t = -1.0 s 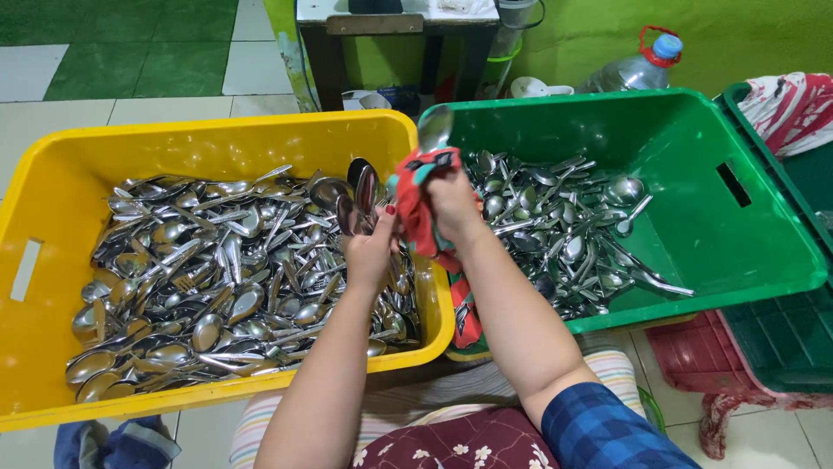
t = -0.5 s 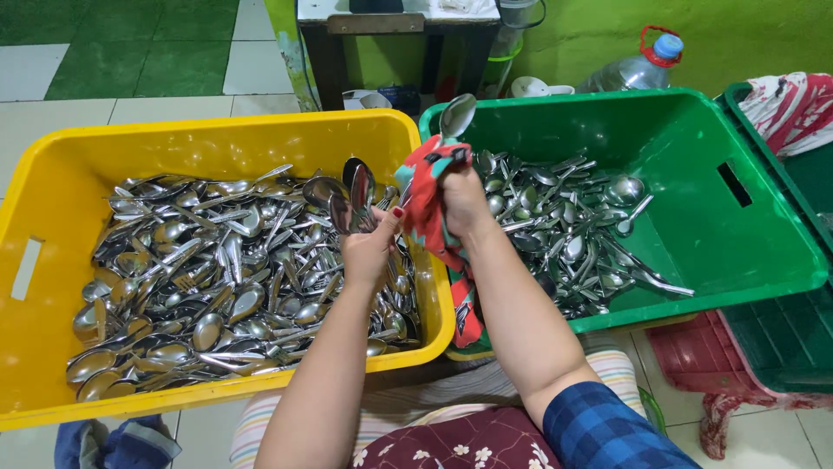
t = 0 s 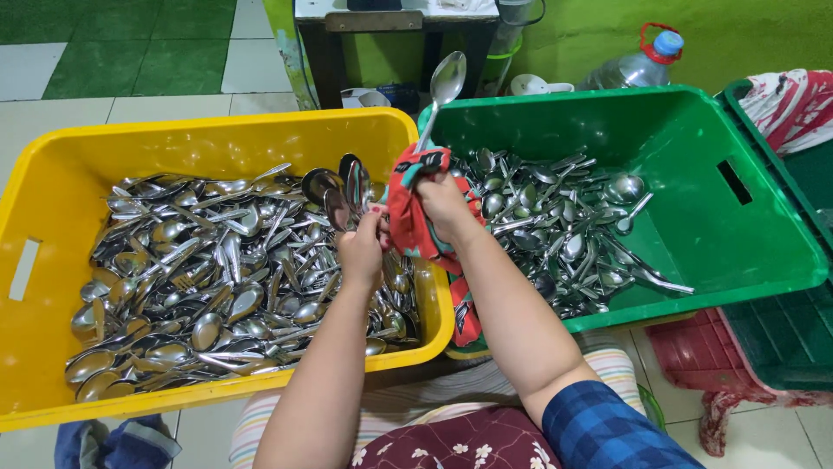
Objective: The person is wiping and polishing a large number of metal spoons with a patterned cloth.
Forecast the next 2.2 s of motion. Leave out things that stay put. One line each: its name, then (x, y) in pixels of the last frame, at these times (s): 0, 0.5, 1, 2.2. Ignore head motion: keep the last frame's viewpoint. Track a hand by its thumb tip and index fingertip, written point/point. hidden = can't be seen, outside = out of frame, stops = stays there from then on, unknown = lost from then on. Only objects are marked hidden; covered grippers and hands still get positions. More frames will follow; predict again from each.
red patterned cloth: (414, 208) (420, 197) (445, 183) (440, 191)
bunch of metal spoons: (344, 195) (375, 201) stops
metal spoon: hidden (397, 197) (417, 209) (415, 211)
left hand: (377, 211)/(387, 231) (406, 226)/(417, 241) (404, 217)/(407, 207) (408, 224)/(413, 219)
right hand: (407, 187)/(402, 173) (415, 192)/(411, 177) (445, 156)/(439, 152) (448, 157)/(444, 153)

